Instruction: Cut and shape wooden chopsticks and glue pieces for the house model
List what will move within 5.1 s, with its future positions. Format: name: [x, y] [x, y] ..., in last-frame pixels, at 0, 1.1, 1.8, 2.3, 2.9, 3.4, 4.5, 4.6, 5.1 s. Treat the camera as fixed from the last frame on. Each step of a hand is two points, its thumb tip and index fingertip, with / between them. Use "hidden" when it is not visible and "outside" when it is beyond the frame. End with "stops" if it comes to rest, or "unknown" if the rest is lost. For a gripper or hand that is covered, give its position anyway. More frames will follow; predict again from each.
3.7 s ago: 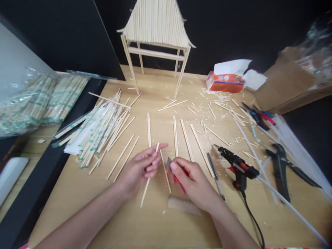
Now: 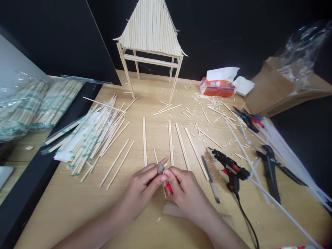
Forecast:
wooden chopstick piece: [150, 180] [148, 177] [176, 150] [174, 150] [174, 149] [164, 173] [148, 181] stops
red utility knife: [169, 186] [184, 188] [207, 172] [203, 171] [202, 172] [200, 179] [169, 186] stops
left hand: [164, 177]/[169, 182] [160, 170]/[165, 183] [151, 156]/[156, 153] [149, 155]/[154, 151] [152, 154]/[150, 161] [160, 172]/[162, 178] [161, 176]/[170, 166] [161, 175]/[171, 166] [163, 180]/[172, 171]
right hand: [166, 171]/[168, 188] [172, 164]/[169, 168] [208, 145]/[208, 149] [203, 145]/[203, 149] [204, 145]/[199, 145] [191, 152]/[189, 154] [166, 175]/[168, 190] stops

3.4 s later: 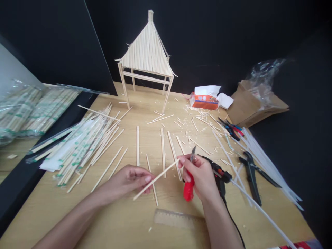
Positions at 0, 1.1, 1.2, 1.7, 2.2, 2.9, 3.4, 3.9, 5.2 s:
wooden chopstick piece: [157, 178] [141, 186] [141, 186] [142, 186] [142, 187] [140, 182] [143, 188] stops
red utility knife: [189, 182] [161, 191] [161, 190] [161, 190] [160, 191] [163, 187] [161, 192] [162, 193] [163, 195]
left hand: [153, 177]/[155, 184] [153, 181]/[162, 172] [154, 180]/[163, 171] [155, 184]/[164, 176] [154, 184]/[156, 190] [155, 181]/[156, 164] [158, 184]/[163, 186] [157, 185]/[165, 176] [159, 184]/[155, 190]
right hand: [181, 157]/[180, 159] [158, 180]/[160, 195] [158, 180]/[160, 194] [158, 180]/[160, 193] [158, 181]/[159, 194] [161, 177]/[163, 192] [159, 182]/[161, 195] stops

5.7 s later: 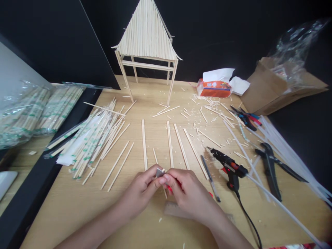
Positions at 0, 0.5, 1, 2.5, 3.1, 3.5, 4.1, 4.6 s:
red utility knife: [170, 187] [171, 189] [170, 187] [171, 190] [174, 182] [170, 188] [169, 189] [175, 180]
left hand: [165, 178]/[163, 185] [165, 180]/[160, 183] [165, 179]/[163, 185] [166, 182]/[166, 190] [167, 177]/[161, 173] [166, 177]/[164, 174] [163, 178]/[159, 182] [167, 178]/[161, 173]
right hand: [166, 177]/[168, 190] [167, 176]/[171, 191] [167, 175]/[169, 190] [165, 175]/[168, 192] [169, 168]/[173, 185] [165, 174]/[169, 190] [166, 176]/[169, 191] [172, 167]/[174, 182]

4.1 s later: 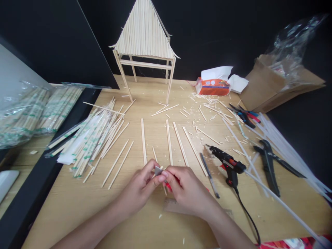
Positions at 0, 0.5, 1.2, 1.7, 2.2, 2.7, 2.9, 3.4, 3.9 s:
red utility knife: [168, 185] [175, 176] [169, 183] [168, 180] [168, 184] [168, 184] [167, 182] [168, 183] [168, 185]
left hand: [162, 175]/[159, 179] [167, 175]/[160, 171] [163, 173]/[156, 177] [169, 179]/[161, 168] [165, 176]/[165, 172] [163, 175]/[157, 180] [162, 173]/[155, 181] [172, 188]/[160, 176] [168, 182]/[163, 181]
right hand: [166, 173]/[168, 187] [171, 164]/[173, 179] [165, 171]/[167, 186] [166, 169]/[172, 185] [165, 172]/[169, 187] [165, 171]/[167, 186] [164, 170]/[168, 184] [165, 170]/[171, 185] [164, 172]/[169, 188]

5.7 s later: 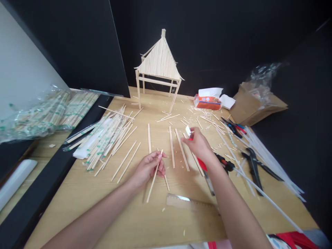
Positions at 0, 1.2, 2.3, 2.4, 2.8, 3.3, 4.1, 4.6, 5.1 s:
wooden chopstick piece: [155, 176] [153, 165] [152, 166] [152, 166] [152, 166] [154, 167] [158, 165] [158, 165] [176, 182]
wooden chopstick piece: [166, 180] [166, 180] [166, 180] [166, 180] [166, 180] [166, 180] [166, 180] [166, 163] [178, 173]
red utility knife: [198, 154] [195, 132] [190, 129] stops
black hot glue gun: [225, 164] hidden [233, 156] [233, 156] [236, 155] [235, 155] [238, 163] stops
left hand: [165, 155]/[167, 158] [156, 146]/[157, 147] [158, 148]/[157, 148] [158, 149]/[157, 148] [159, 149]/[157, 148] [160, 151]/[157, 149] [158, 148]/[151, 144] [154, 146]/[149, 147] [167, 162]/[161, 165]
right hand: [184, 138]/[190, 132] [192, 117]/[194, 115] [232, 160]/[231, 149] [234, 159]/[233, 144] [242, 160]/[241, 143] [242, 162]/[237, 147] [185, 175]/[181, 176] [177, 177]/[175, 179] [191, 183]/[188, 184]

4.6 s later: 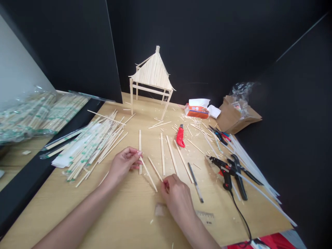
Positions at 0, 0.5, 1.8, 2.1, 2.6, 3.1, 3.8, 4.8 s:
wooden chopstick piece: [148, 173] [165, 190] [165, 191] [165, 192] [162, 188] stops
wooden chopstick piece: [156, 170] [166, 181] [164, 186] [163, 183] [164, 180] [163, 186] stops
left hand: [145, 153]/[139, 154] [157, 169]/[151, 173] [155, 201]/[163, 191] [156, 200]/[164, 190] [156, 204]/[164, 192] [155, 208]/[164, 194] [156, 209]/[165, 193] [149, 195]/[161, 187]
right hand: [167, 185]/[164, 187] [180, 190]/[177, 192] [177, 193]/[174, 192] [178, 192]/[174, 190] [179, 189]/[176, 187] [178, 192]/[174, 193] [182, 194]/[174, 192] [179, 194]/[173, 192]

